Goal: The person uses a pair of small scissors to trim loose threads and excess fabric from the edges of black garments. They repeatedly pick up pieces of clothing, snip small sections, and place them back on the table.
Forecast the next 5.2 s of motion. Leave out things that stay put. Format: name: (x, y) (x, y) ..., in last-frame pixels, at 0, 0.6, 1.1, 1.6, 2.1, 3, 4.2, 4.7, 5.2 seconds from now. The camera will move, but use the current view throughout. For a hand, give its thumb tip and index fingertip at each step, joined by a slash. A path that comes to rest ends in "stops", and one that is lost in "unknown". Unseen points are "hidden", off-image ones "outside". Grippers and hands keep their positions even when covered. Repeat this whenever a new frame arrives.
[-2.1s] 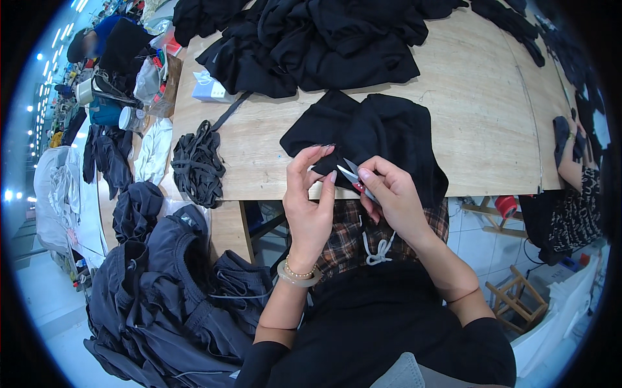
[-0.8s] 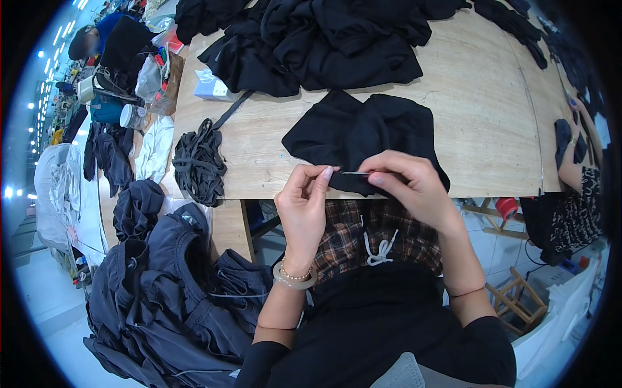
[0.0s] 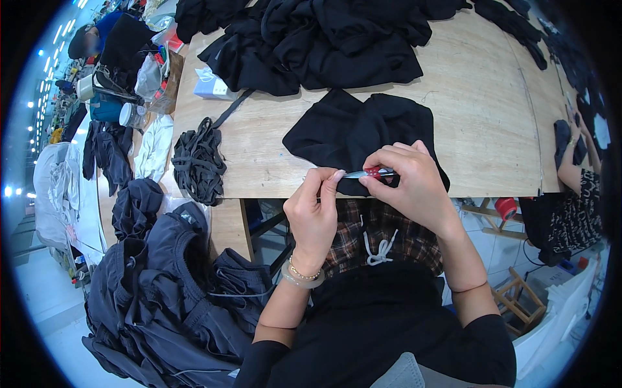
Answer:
small red-handled thread snips: (371, 173) (374, 172) (382, 165) (411, 154) (383, 154) (371, 175) (401, 142) (369, 168) (360, 140)
left hand: (334, 172)/(333, 175) (328, 171)/(331, 174) (330, 172)/(317, 164) (340, 181)/(307, 140) (344, 177)/(331, 143) (333, 165)/(332, 157) (335, 163)/(345, 169) (326, 160)/(335, 166) (333, 161)/(329, 154)
right hand: (367, 181)/(375, 173) (365, 179)/(376, 171) (353, 168)/(357, 165) (381, 158)/(382, 139) (373, 156)/(377, 150) (356, 171)/(368, 166) (373, 140)/(380, 144) (347, 172)/(354, 160) (334, 156)/(343, 160)

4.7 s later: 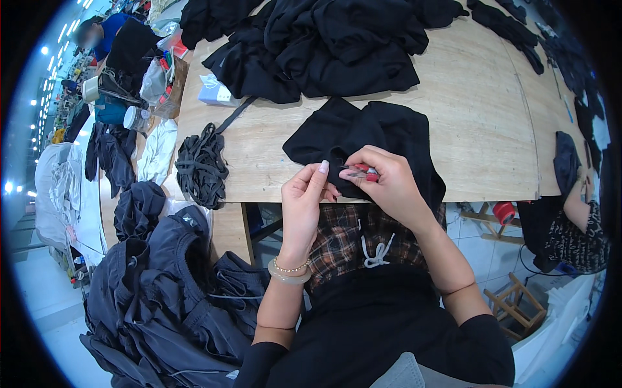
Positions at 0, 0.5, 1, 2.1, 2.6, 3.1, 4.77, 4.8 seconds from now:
small red-handled thread snips: (365, 173) (356, 145) (364, 149) (360, 163) (365, 158) (360, 161) (385, 135) (383, 134)
left hand: (325, 165)/(333, 170) (331, 166)/(327, 159) (315, 156)/(320, 156) (325, 159)/(332, 163) (327, 160)/(333, 163) (328, 159)/(334, 162) (348, 180)/(352, 177) (351, 184)/(354, 179)
right hand: (344, 177)/(351, 165) (331, 161)/(340, 165) (359, 161)/(368, 146) (355, 176)/(362, 164) (360, 171)/(371, 156) (354, 174)/(368, 159) (363, 146)/(369, 146) (360, 144)/(367, 144)

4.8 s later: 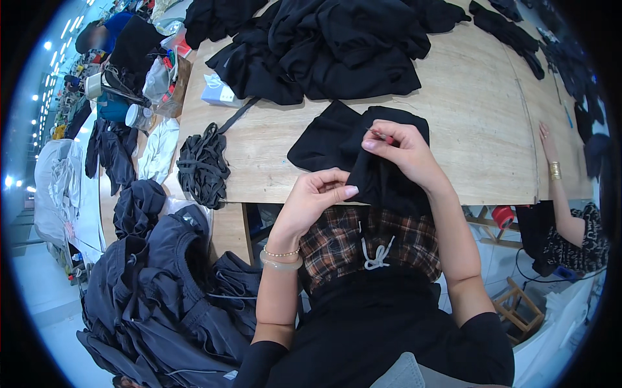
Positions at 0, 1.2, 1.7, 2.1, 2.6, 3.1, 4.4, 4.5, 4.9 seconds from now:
small red-handled thread snips: (385, 137) (380, 152) (374, 153) (358, 155) (373, 156) (370, 150) (363, 166) (364, 165) (482, 144)
left hand: (353, 186)/(356, 181) (349, 167)/(352, 164) (348, 170)/(352, 163) (351, 179)/(355, 176) (344, 173)/(348, 175) (328, 167)/(336, 168) (325, 162)/(337, 165) (325, 158)/(336, 164) (244, 170)/(248, 169)
right hand: (363, 146)/(369, 147) (373, 162)/(385, 144) (367, 161)/(379, 147) (345, 161)/(349, 147) (351, 160)/(354, 153) (355, 157)/(354, 158) (358, 174)/(367, 159) (361, 171)/(370, 157) (467, 141)/(466, 150)

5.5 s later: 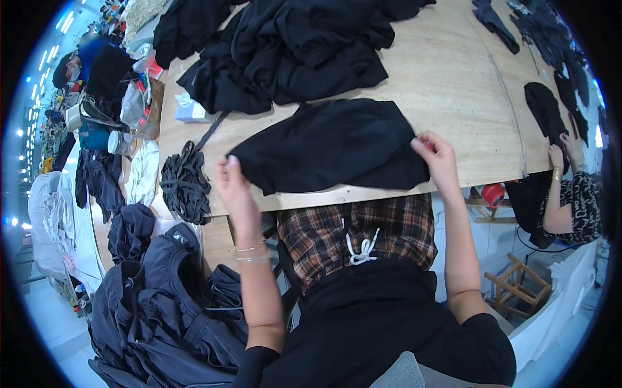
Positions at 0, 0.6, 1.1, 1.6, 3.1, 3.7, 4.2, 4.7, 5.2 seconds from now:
small red-handled thread snips: (428, 144) hidden hidden hidden (380, 147) (420, 79) (430, 59) (446, 27) outside
black shorts: (332, 148) (332, 3) (366, 2) (380, 48) (327, 150) (333, 144) (515, 38) (503, 46) (503, 46)
left hand: (232, 157)/(237, 161) (120, 69)/(128, 60) (116, 68)/(122, 56) (116, 153)/(123, 140) (223, 214)/(204, 201) (248, 205)/(220, 191) (269, 198)/(242, 180) (293, 192)/(284, 174) (337, 151)/(288, 112)

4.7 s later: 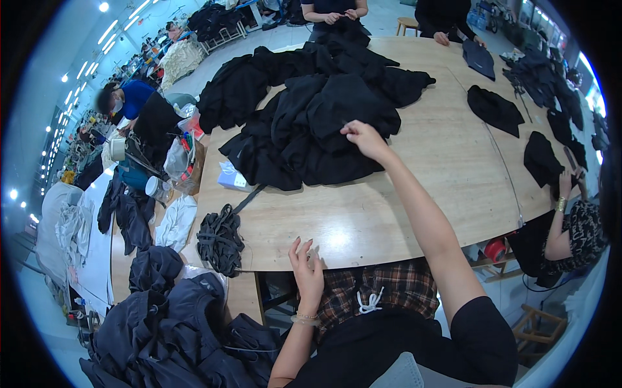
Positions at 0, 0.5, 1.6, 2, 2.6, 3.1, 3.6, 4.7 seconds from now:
small red-handled thread snips: (422, 129) (426, 93) (369, 178) (390, 197) (419, 175) (386, 163) (396, 232) (408, 216)
black shorts: (350, 114) (363, 190) (353, 250) (362, 251) (367, 242) (379, 236) (375, 229) (374, 232)
left hand: (315, 257)/(309, 242) (352, 223)/(318, 194) (354, 231)/(347, 210) (344, 228)/(340, 228) (327, 230)/(321, 227) (369, 235)/(372, 224) (367, 240)/(369, 230) (370, 250)/(367, 224)
right hand: (347, 138)/(338, 132) (411, 92)/(375, 71) (358, 192)/(361, 194) (380, 210)/(389, 215) (405, 195)/(411, 192) (375, 177)/(378, 164) (391, 238)/(398, 225) (386, 224)/(386, 209)

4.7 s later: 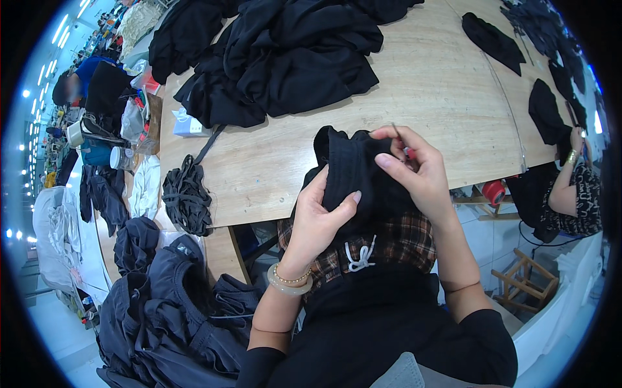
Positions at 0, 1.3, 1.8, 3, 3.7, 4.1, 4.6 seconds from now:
small red-handled thread snips: (407, 150) (388, 174) (381, 170) (373, 171) (380, 174) (376, 191) (337, 161)
left hand: (358, 194)/(352, 159) (349, 196)/(350, 184) (346, 194)/(346, 192) (345, 193)/(348, 187) (341, 189)/(345, 181) (342, 187)/(346, 177) (315, 191)/(315, 175)
right hand: (378, 160)/(377, 138) (374, 165)/(372, 158) (380, 186)/(373, 154) (374, 184)/(366, 155) (370, 192)/(366, 160) (367, 195)/(355, 172) (321, 169)/(324, 161)

